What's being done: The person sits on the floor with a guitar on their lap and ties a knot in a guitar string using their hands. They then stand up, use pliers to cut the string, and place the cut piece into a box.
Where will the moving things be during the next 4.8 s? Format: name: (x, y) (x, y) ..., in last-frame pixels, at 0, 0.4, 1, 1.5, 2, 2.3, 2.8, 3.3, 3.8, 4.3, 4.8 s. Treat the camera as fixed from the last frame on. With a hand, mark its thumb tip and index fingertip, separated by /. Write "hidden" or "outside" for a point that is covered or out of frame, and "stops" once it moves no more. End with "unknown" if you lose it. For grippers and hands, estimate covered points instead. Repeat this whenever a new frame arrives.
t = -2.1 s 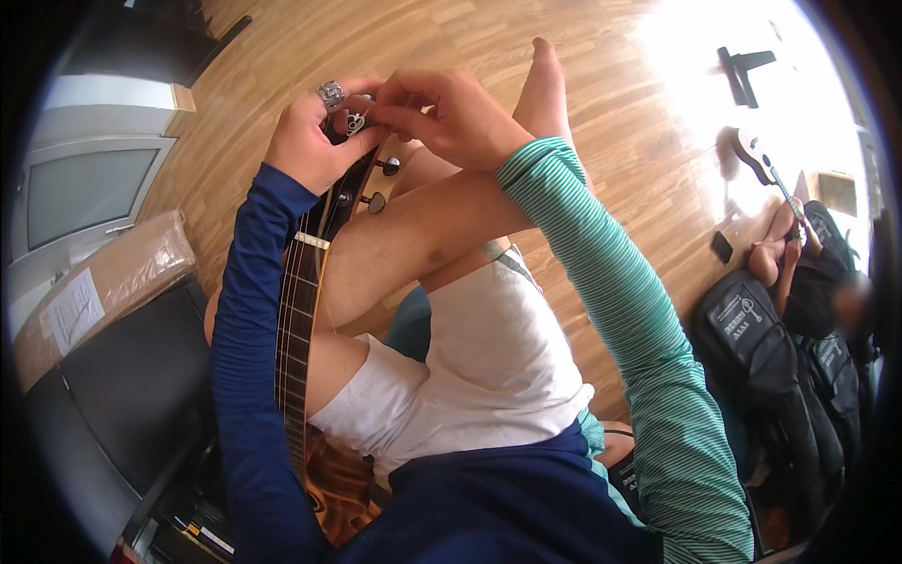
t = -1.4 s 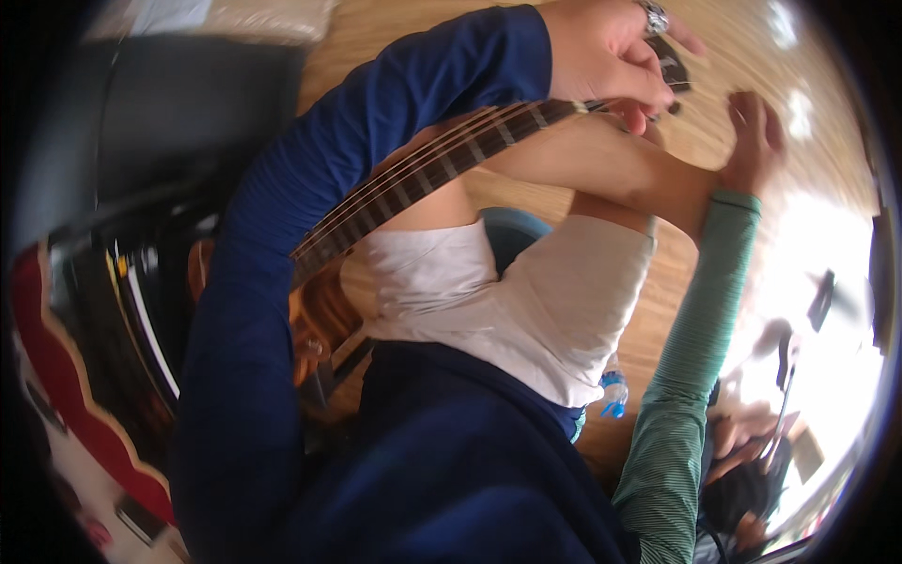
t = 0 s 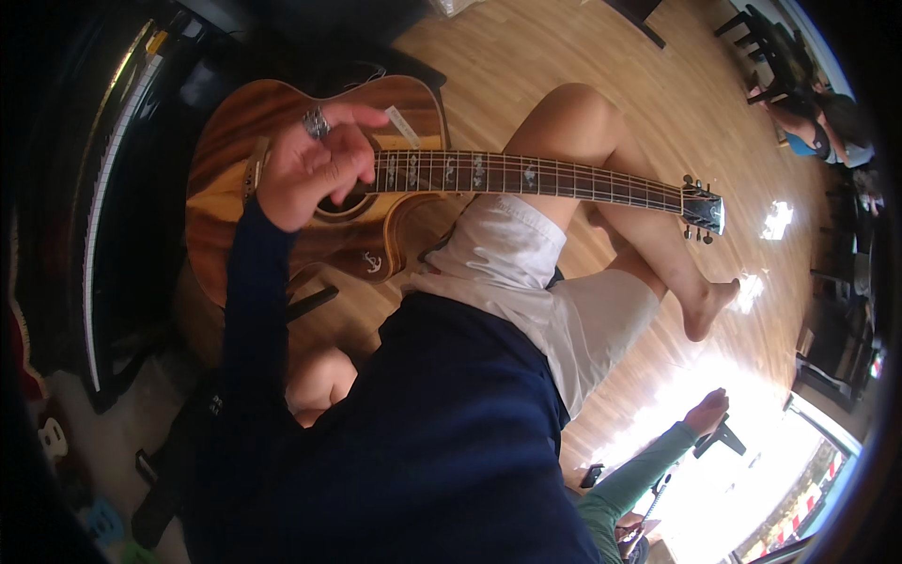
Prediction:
thin bronze guitar string: hidden (525, 237) (645, 398) (714, 352) (734, 362) (729, 367) (719, 349) (713, 334) (717, 318) stops
left hand: (362, 155)/(380, 120) (512, 279)/(508, 258) (594, 247)/(605, 236) (655, 520)/(681, 519) (630, 556)/(632, 544) (720, 350)/(727, 322) (700, 342)/(718, 339) (690, 319)/(702, 314) (709, 309)/(708, 306) (698, 294)/(710, 296) (696, 294)/(706, 301)
right hand: (727, 399)/(726, 395) (707, 401)/(706, 392) (685, 382)/(694, 389) (727, 355)/(739, 362) (732, 364)/(746, 370) (714, 366)/(732, 371) (712, 355)/(734, 352) (710, 337)/(719, 327) (701, 325)/(748, 309) (708, 328)/(752, 324) (704, 327)/(747, 315)

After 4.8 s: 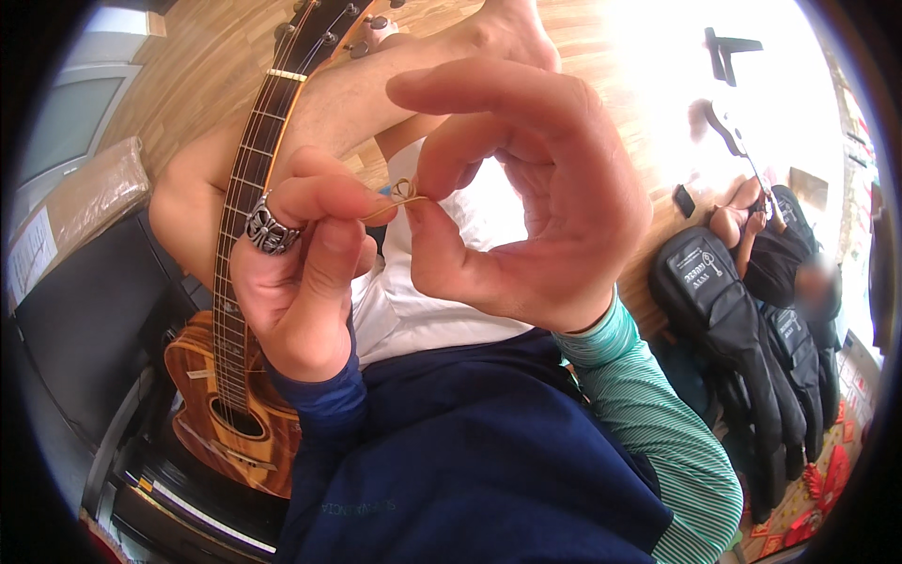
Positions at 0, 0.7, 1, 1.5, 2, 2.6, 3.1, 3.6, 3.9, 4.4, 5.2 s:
thin bronze guitar string: (403, 193) (395, 191) (401, 205) (385, 198) (433, 183) (391, 214) (407, 204) (421, 184) (408, 172) hidden hidden
left hand: (330, 233)/(351, 207) (353, 230)/(373, 201) (362, 203)/(376, 199) (342, 171)/(361, 174) (394, 190)/(407, 176) (379, 225)/(368, 208) (392, 207)/(383, 199) (401, 185)/(391, 184) (396, 167)/(392, 177) (376, 165)/(372, 166) (361, 187)/(355, 190)
right hand: (427, 203)/(435, 73) (441, 179)/(425, 172) (440, 201)/(416, 198) (401, 197)/(382, 199) (439, 188)/(439, 181) (401, 224)/(391, 211) (411, 205)/(418, 203) (414, 200)/(437, 190) (407, 189)/(411, 174) (418, 192)/(407, 205) (391, 192)/(383, 188)

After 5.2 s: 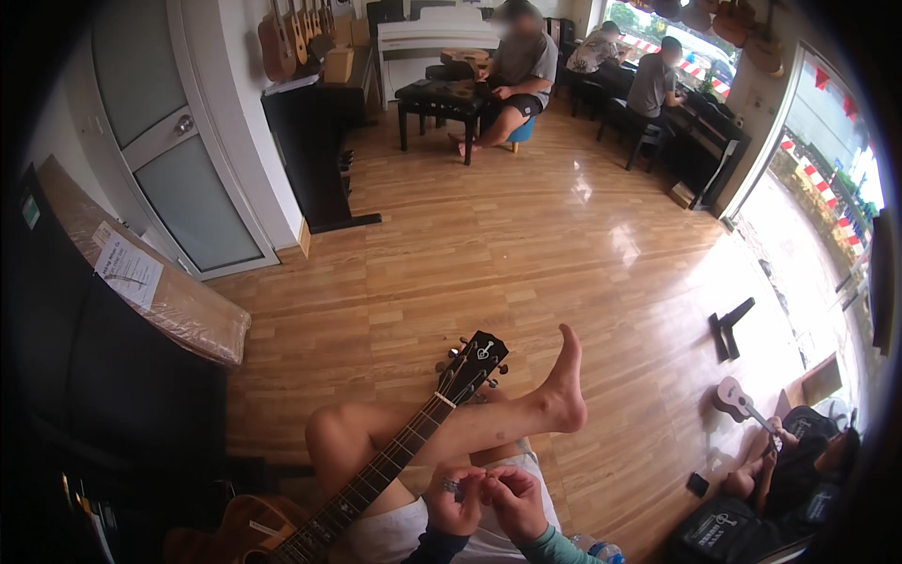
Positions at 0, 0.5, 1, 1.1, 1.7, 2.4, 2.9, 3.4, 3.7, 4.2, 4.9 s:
left hand: (487, 473)/(484, 474) (490, 465)/(486, 459) (499, 462)/(493, 461) (501, 457)/(495, 459) (499, 451)/(495, 457) (482, 437)/(480, 438) (489, 429)/(487, 431) (493, 472)/(486, 471) (494, 487)/(492, 484) (481, 466)/(475, 464) (509, 469)/(503, 467)
right hand: (492, 480)/(487, 477) (491, 471)/(488, 459) (494, 474)/(495, 461) (498, 473)/(499, 462) (497, 471)/(493, 466) (499, 436)/(493, 439) (505, 438)/(491, 436) (498, 462)/(483, 454) (511, 460)/(500, 450) (488, 453)/(477, 445) (524, 456)/(523, 447)

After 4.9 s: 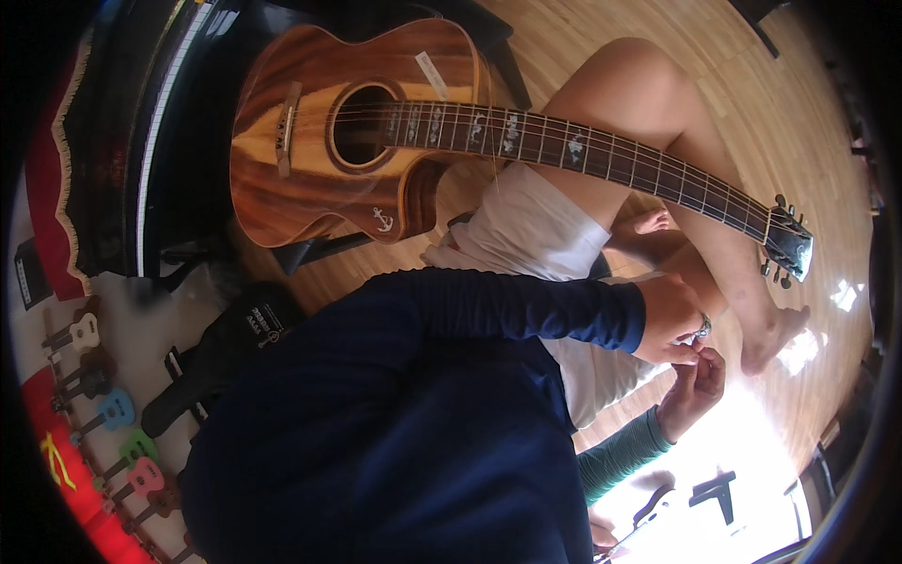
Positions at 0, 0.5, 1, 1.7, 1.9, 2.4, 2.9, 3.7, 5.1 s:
left hand: (697, 358)/(693, 345) (682, 355)/(689, 347) (686, 353)/(700, 361) (698, 346)/(712, 341) (692, 339)/(711, 337) (689, 351)/(702, 353) (714, 332)/(720, 323) (697, 335)/(708, 332) (701, 334)/(701, 333)
right hand: (693, 354)/(701, 348) (687, 364)/(699, 359) (708, 359)/(728, 360) (710, 362)/(729, 366) (704, 361)/(718, 368) (703, 366)/(714, 371) (702, 359)/(711, 363) (714, 355)/(724, 327) (706, 366)/(709, 359)

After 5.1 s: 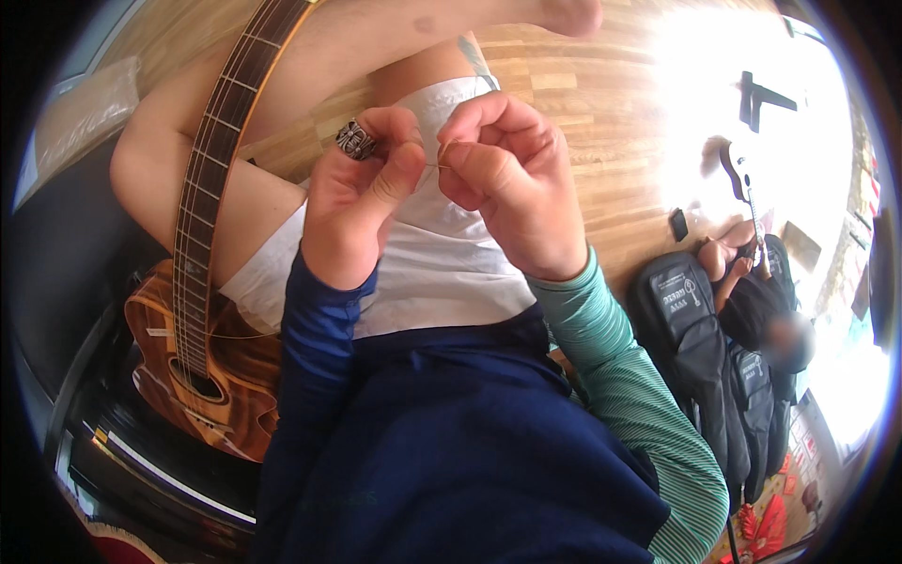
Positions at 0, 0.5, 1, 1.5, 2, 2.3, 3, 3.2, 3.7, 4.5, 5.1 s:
thin bronze guitar string: (438, 158) (437, 163) (458, 177) (459, 174) (452, 181) (434, 161) (410, 159) (411, 153) (402, 169) (395, 168) (406, 146)
left hand: (396, 150)/(408, 139) (415, 159)/(429, 148) (423, 182)/(430, 172) (416, 182)/(414, 166) (400, 176)/(410, 163) (405, 164)/(408, 149) (360, 171)/(387, 148) (358, 171)/(383, 138) (363, 167)/(369, 123) (375, 160)/(391, 125) (378, 141)/(372, 119)
right hand: (457, 148)/(449, 139) (457, 137)/(435, 107) (472, 156)/(424, 113) (469, 152)/(437, 142) (472, 148)/(460, 144) (450, 154)/(450, 132) (434, 158)/(440, 145) (437, 153)/(442, 146) (442, 162)/(437, 163) (408, 184)/(427, 155) (442, 182)/(442, 148)

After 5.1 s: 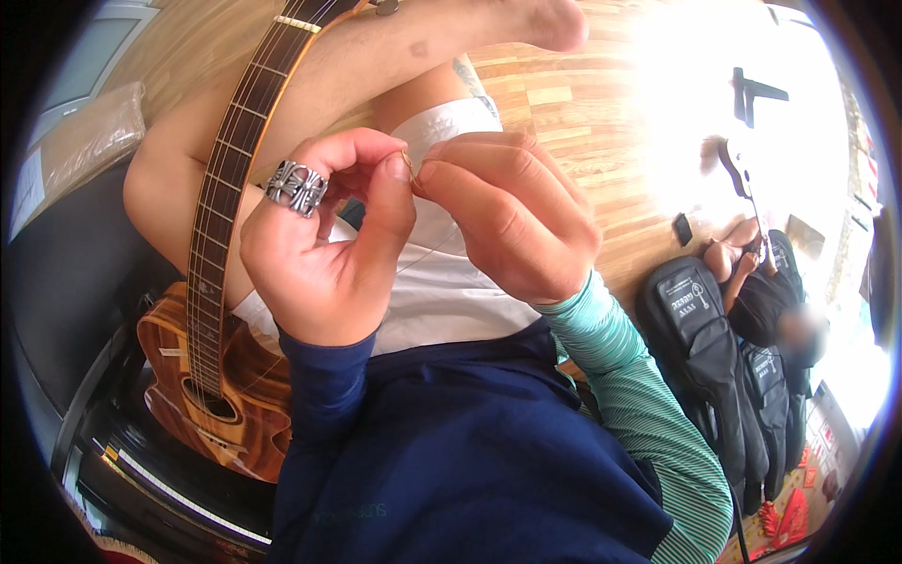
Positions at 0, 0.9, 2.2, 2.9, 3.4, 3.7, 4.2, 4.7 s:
thin bronze guitar string: (409, 166) (389, 161) (418, 222) (402, 281) (389, 284) (384, 285) (376, 286) hidden
left hand: (383, 163)/(376, 143) (347, 160)/(351, 135) (401, 207)/(393, 193) (350, 281)/(308, 276) (416, 171)/(382, 156) (422, 155)/(396, 142) (364, 307)/(351, 273) (404, 385)/(393, 354)
right hand: (444, 199)/(442, 166) (425, 150)/(398, 195) (432, 198)/(418, 255) (430, 262)/(436, 309) (412, 201)/(411, 220) (413, 163)/(414, 191) (406, 277)/(394, 291) (430, 377)/(423, 362)

